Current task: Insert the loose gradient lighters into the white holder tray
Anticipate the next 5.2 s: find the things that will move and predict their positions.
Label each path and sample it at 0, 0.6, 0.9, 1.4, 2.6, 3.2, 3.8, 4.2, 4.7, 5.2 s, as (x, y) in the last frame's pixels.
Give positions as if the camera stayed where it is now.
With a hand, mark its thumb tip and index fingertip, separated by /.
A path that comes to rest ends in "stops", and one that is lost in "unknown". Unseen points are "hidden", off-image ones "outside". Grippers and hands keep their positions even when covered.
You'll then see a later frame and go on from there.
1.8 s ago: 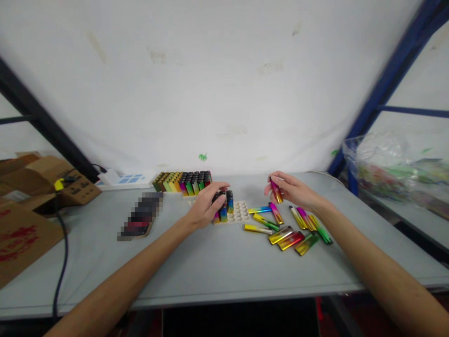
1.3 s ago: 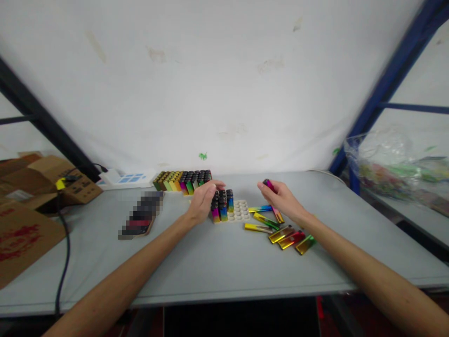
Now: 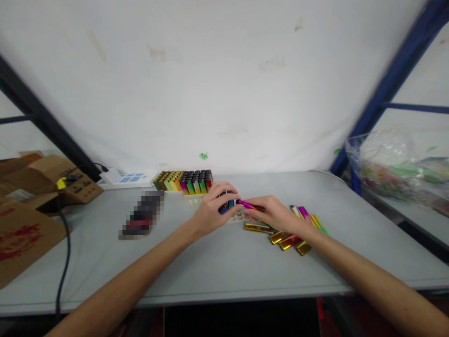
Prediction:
magenta-orange gradient lighter: (246, 204) (232, 209) (232, 210) (231, 208) (232, 205) (232, 205) (232, 205) hidden hidden hidden
silver-yellow gradient lighter: (258, 227) (258, 227) (258, 227) (255, 228) (260, 202) (265, 189) (264, 189) (248, 201) (234, 209) (232, 210)
left hand: (242, 206)/(242, 200) (236, 202)/(236, 201) (236, 203)/(235, 203) (234, 203)/(236, 204) (228, 198)/(232, 199) (228, 198)/(232, 199) (230, 197)/(232, 196) (238, 204)/(238, 198) (237, 201)/(238, 200) (237, 204)/(238, 205)
right hand: (244, 212)/(245, 217) (263, 186)/(259, 187) (262, 189)/(259, 193) (259, 237)/(257, 227) (257, 197)/(260, 202) (256, 190)/(270, 201) (255, 193)/(262, 197) (248, 208)/(242, 203) (254, 195)/(252, 187) (255, 193)/(253, 195)

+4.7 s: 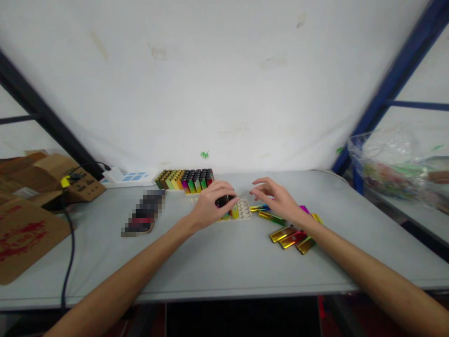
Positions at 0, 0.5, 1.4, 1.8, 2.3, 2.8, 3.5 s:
silver-yellow gradient lighter: hidden hidden hidden hidden hidden (299, 215) (283, 209)
magenta-yellow gradient lighter: (305, 210) (305, 210) (305, 210) (305, 210) (305, 210) (305, 210) (291, 215)
green-yellow gradient lighter: (317, 219) (317, 219) (317, 219) (317, 219) (317, 219) (317, 219) (305, 223)
left hand: (238, 200)/(239, 198) (237, 202)/(238, 203) (235, 203)/(237, 204) (236, 207)/(237, 207) (238, 207)/(243, 201) (238, 209)/(239, 194) (236, 210)/(237, 195)
right hand: (254, 194)/(253, 186) (256, 191)/(254, 194) (258, 191)/(258, 197) (258, 192)/(258, 197) (268, 184)/(265, 186) (298, 200)/(304, 195) (279, 207)/(279, 201)

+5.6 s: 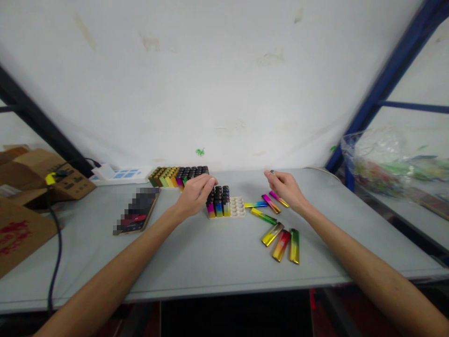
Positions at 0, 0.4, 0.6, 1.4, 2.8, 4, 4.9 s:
silver-yellow gradient lighter: (272, 173) (273, 175) (271, 177) (245, 193) (232, 192) stops
green-yellow gradient lighter: (264, 216) (264, 216) (264, 216) (264, 216) (264, 216) (261, 215) (261, 207)
left hand: (213, 181)/(218, 187) (215, 183)/(218, 189) (215, 183)/(218, 190) (240, 202)/(240, 191) (235, 190)/(236, 189) (220, 189)/(227, 186) (209, 182)/(219, 184)
right hand: (265, 173)/(274, 188) (269, 177)/(276, 188) (266, 179)/(274, 189) (246, 199)/(242, 195) (264, 180)/(261, 184) (263, 219)/(264, 216) (261, 212)/(262, 208)

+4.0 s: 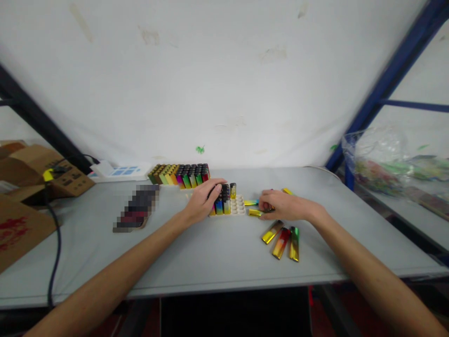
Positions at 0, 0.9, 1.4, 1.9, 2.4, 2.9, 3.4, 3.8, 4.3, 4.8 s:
blue-yellow gradient lighter: (253, 203) (253, 203) (253, 203) (255, 202) (256, 198) (251, 195) (259, 188) (266, 185) (258, 184) (245, 201)
left hand: (220, 187)/(227, 184) (209, 179)/(219, 182) (210, 180)/(219, 183) (211, 180)/(220, 183) (209, 179)/(218, 182) (211, 179)/(218, 183) (211, 179)/(218, 184) (212, 180)/(219, 184) (218, 183)/(220, 184) (239, 203)/(239, 197)
right hand: (262, 217)/(264, 214) (261, 210)/(262, 206) (265, 197)/(264, 198) (262, 205)/(261, 201) (261, 201)/(261, 196) (257, 187)/(252, 185) (256, 181)/(251, 189) (255, 184)/(267, 194) (249, 188)/(249, 188) (240, 208)/(238, 208)

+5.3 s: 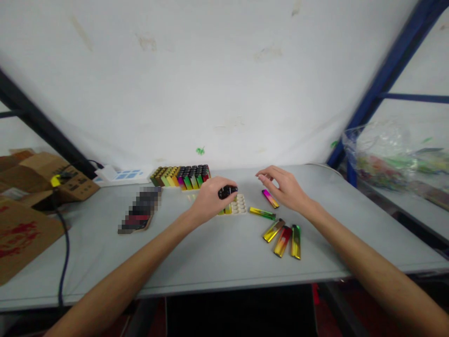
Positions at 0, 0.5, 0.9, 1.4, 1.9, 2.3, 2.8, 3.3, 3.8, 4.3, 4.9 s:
magenta-yellow gradient lighter: (280, 196) (280, 196) (280, 196) (281, 195) (272, 178) (270, 181) (267, 187) (265, 185) (244, 197) (243, 197) (233, 197)
left hand: (236, 192)/(237, 189) (235, 192)/(237, 190) (235, 192)/(237, 191) (225, 190)/(233, 179) (205, 177)/(212, 179) (210, 179)/(214, 181) (212, 181)/(216, 182) (212, 181)/(216, 184) (236, 202)/(240, 189) (237, 201)/(241, 194) (237, 195)/(241, 193)
right hand: (261, 179)/(257, 179) (270, 170)/(265, 170) (272, 167)/(268, 170) (275, 195)/(276, 191) (268, 181)/(268, 185) (257, 179)/(273, 190) (261, 177)/(269, 193) (260, 173)/(263, 192) (247, 200)/(240, 202) (248, 187)/(245, 197) (262, 175)/(259, 184)

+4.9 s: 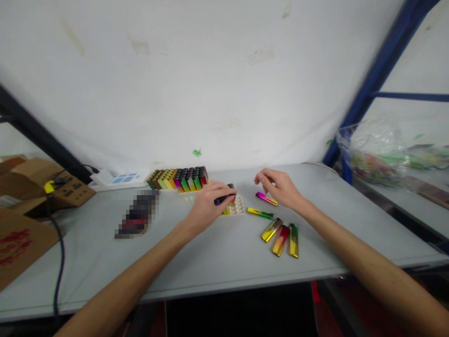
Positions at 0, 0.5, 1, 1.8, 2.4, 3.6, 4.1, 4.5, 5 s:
green-yellow gradient lighter: (291, 195) (291, 195) (292, 193) (288, 191) (272, 198) (256, 195) (269, 189) (264, 195) (264, 195)
left hand: (234, 196)/(238, 194) (234, 197)/(236, 196) (229, 196)/(237, 191) (215, 187)/(219, 186) (227, 207)/(226, 187) (227, 207)/(226, 187) unknown
right hand: (258, 175)/(256, 184) (276, 161)/(275, 170) (287, 194)/(291, 191) (287, 194)/(287, 191) (270, 200)/(272, 197) (256, 185)/(255, 185) (261, 190)/(260, 188) (279, 230)/(275, 225) (273, 229)/(270, 224)

